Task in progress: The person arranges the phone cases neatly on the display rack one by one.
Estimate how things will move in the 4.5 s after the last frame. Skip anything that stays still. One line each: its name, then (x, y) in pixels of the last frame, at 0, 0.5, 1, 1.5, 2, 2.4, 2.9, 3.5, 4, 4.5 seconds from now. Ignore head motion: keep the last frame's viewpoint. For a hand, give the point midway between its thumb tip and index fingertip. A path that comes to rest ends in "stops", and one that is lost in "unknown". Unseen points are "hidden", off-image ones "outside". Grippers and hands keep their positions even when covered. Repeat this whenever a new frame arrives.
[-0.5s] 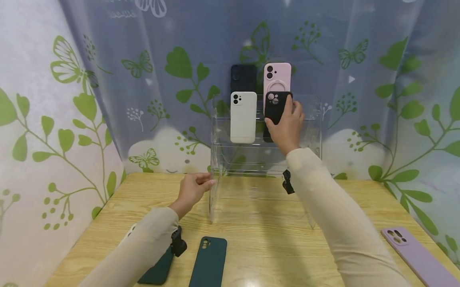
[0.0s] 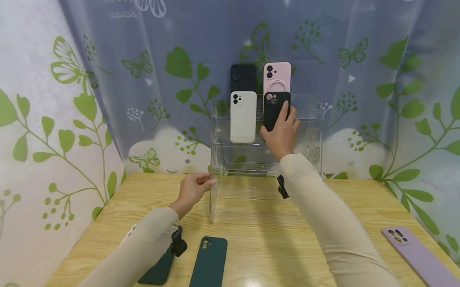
lilac phone case: (418, 257) (418, 257) (418, 257) (418, 257) (418, 257) (418, 260) (417, 259) (411, 245) (387, 219) (343, 191)
right hand: (273, 114) (273, 115) (295, 124) (344, 164) (388, 215) (389, 229) (388, 232) (384, 215) (363, 193) (330, 166)

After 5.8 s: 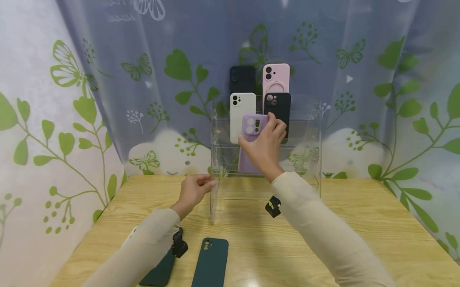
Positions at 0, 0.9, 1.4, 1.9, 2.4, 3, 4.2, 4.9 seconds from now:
lilac phone case: (253, 144) (245, 144) stops
left hand: (216, 176) (216, 177) (216, 177) (216, 177) (216, 177) (216, 177) (215, 212) (226, 248)
right hand: (254, 124) (244, 128) (244, 135) (248, 133) (296, 147) (315, 174) (310, 177) (310, 177)

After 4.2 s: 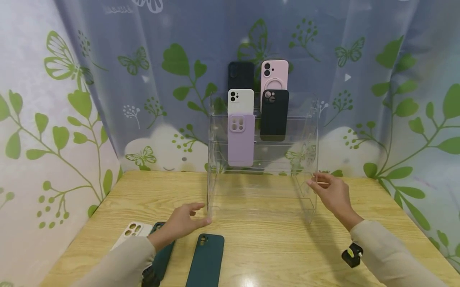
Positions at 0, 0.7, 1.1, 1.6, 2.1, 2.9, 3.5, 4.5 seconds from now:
dark green phone case: (206, 262) (208, 263) (207, 262) (209, 253) (231, 209) (264, 148) (270, 138) (273, 142)
left hand: (211, 208) (222, 244) (222, 244) (225, 229) (243, 190) (268, 132) (274, 124) (280, 128)

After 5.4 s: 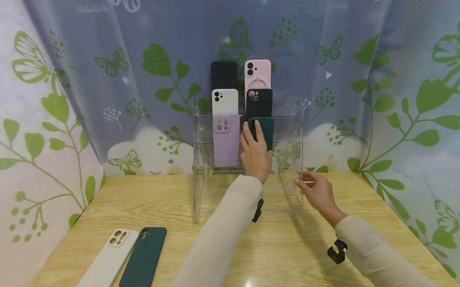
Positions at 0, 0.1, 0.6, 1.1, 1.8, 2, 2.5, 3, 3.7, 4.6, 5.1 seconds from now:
dark teal phone case: (144, 257) (144, 257) (144, 257) (144, 257) (144, 257) (139, 262) (145, 262) (146, 262) (148, 263) (151, 264) (169, 229)
left hand: (263, 134) (263, 134) (259, 133) (209, 158) (164, 218) (163, 228) (167, 231) (159, 233) (165, 233) (160, 231) (171, 195)

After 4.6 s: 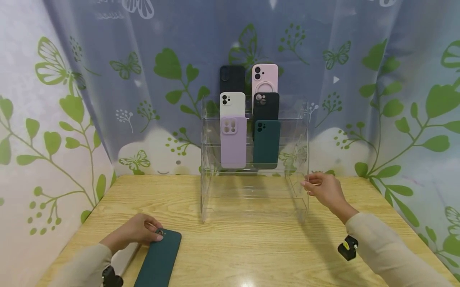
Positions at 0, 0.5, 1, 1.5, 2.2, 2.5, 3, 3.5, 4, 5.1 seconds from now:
dark teal phone case: (159, 259) (177, 226) (218, 173) (234, 163) (232, 170) stops
left hand: (167, 229) (178, 195) (210, 150) (227, 144) (224, 150) (226, 149) (226, 149) (217, 150) (173, 175) (145, 232)

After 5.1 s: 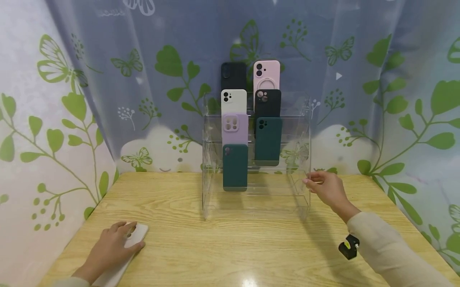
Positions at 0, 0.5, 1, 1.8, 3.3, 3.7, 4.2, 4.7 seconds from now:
cream phone case with large camera cutouts: (121, 255) (123, 248) (137, 229) (222, 192) (271, 161) stops
left hand: (147, 229) (146, 220) (157, 200) (224, 175) (272, 148) stops

